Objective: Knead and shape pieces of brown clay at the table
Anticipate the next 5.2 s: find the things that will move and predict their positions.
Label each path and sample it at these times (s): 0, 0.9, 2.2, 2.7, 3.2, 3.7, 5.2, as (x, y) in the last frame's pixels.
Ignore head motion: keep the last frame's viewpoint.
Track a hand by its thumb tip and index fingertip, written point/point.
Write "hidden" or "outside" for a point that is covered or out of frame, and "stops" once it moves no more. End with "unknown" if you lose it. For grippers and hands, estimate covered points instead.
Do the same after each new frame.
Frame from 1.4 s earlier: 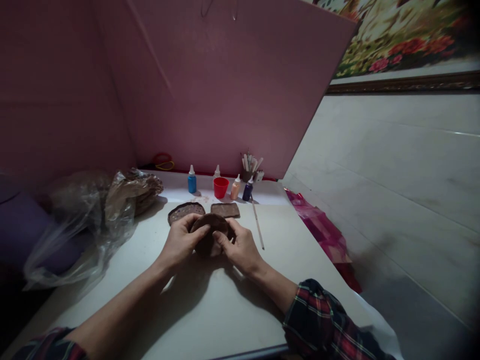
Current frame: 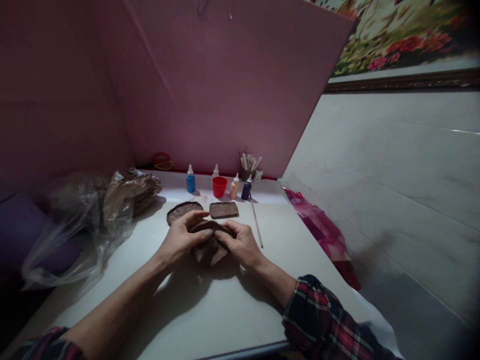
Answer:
piece of brown clay: (209, 245) (211, 236) (212, 245) (210, 251) (212, 234) (211, 252) (209, 239)
left hand: (213, 230)/(210, 218) (212, 229)/(210, 219) (215, 230)/(215, 218) (215, 227)/(217, 227) (208, 221)/(208, 217) (214, 233)/(214, 229) (211, 228)/(206, 228)

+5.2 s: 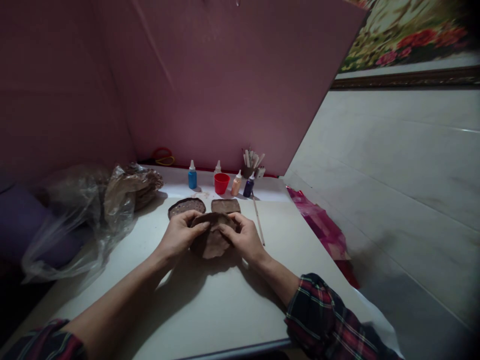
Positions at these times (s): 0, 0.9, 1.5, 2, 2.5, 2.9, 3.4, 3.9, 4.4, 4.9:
left hand: (214, 225)/(209, 224) (217, 231)/(215, 219) (219, 238)/(217, 229) (213, 231)/(208, 220) (213, 230)/(212, 217) (215, 231)/(213, 221) (217, 231)/(215, 222) (219, 231)/(218, 222) (219, 231)/(216, 228) (217, 228)/(215, 226)

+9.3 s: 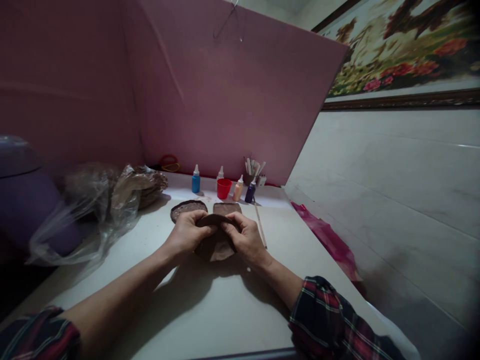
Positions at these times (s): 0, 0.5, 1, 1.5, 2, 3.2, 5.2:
piece of brown clay: (216, 238) (215, 229) (217, 232) (215, 232) (215, 235) (223, 229) hidden
left hand: (219, 228)/(215, 224) (219, 225)/(217, 214) (221, 227)/(221, 217) (221, 232)/(218, 223) (219, 227)/(216, 222) (199, 193)/(206, 196) (193, 200)/(201, 190)
right hand: (222, 222)/(220, 222) (221, 222)/(220, 220) (222, 223)/(220, 222) (219, 227)/(219, 222) (221, 218)/(222, 221) (243, 205)/(214, 204) unknown

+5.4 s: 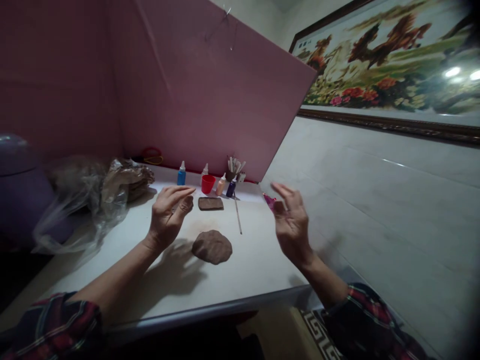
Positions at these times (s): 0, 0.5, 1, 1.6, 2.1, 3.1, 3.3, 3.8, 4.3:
piece of brown clay: (212, 247) (202, 246) (206, 237) (209, 214) (199, 212) (208, 214) (220, 212) (216, 206) (210, 210)
left hand: (190, 200)/(195, 192) (192, 200)/(194, 194) (194, 202)/(197, 198) (206, 213)/(211, 209) (202, 211)/(202, 208) (199, 217)/(206, 203) (209, 225)/(219, 202) (204, 207)/(202, 197) (212, 214)/(211, 206)
right hand: (269, 210)/(267, 192) (205, 267)/(203, 242) (214, 237)/(209, 236) (214, 207)/(209, 205) (209, 214)/(203, 200) (210, 213)/(204, 221) (221, 204)/(208, 212) (214, 214)/(210, 207) (210, 218)/(207, 208)

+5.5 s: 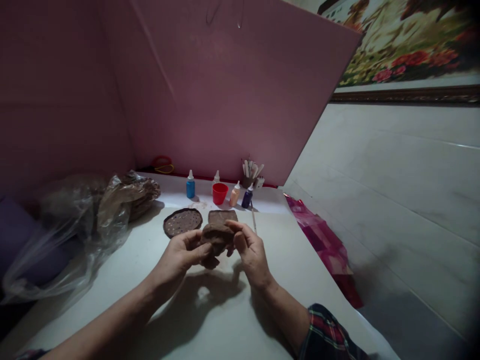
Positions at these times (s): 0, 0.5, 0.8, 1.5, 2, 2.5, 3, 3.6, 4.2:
piece of brown clay: (216, 241) (217, 242) (217, 242) (214, 251) (209, 243) (212, 249) (215, 245) (209, 243) (219, 240)
left hand: (216, 245)/(218, 240) (220, 250)/(219, 245) (217, 242)/(222, 239) (210, 232)/(222, 240) (211, 235)/(213, 233) (216, 242)/(215, 243) (212, 235)/(217, 239) (211, 237)/(206, 236) (214, 236)/(216, 233)
right hand: (231, 236)/(224, 227) (220, 243)/(220, 231) (220, 245)/(219, 232) (219, 254)/(215, 230) (218, 250)/(221, 225) (219, 245)/(215, 238) (219, 246)/(218, 233) (218, 245)/(218, 230) (215, 245)/(218, 234)

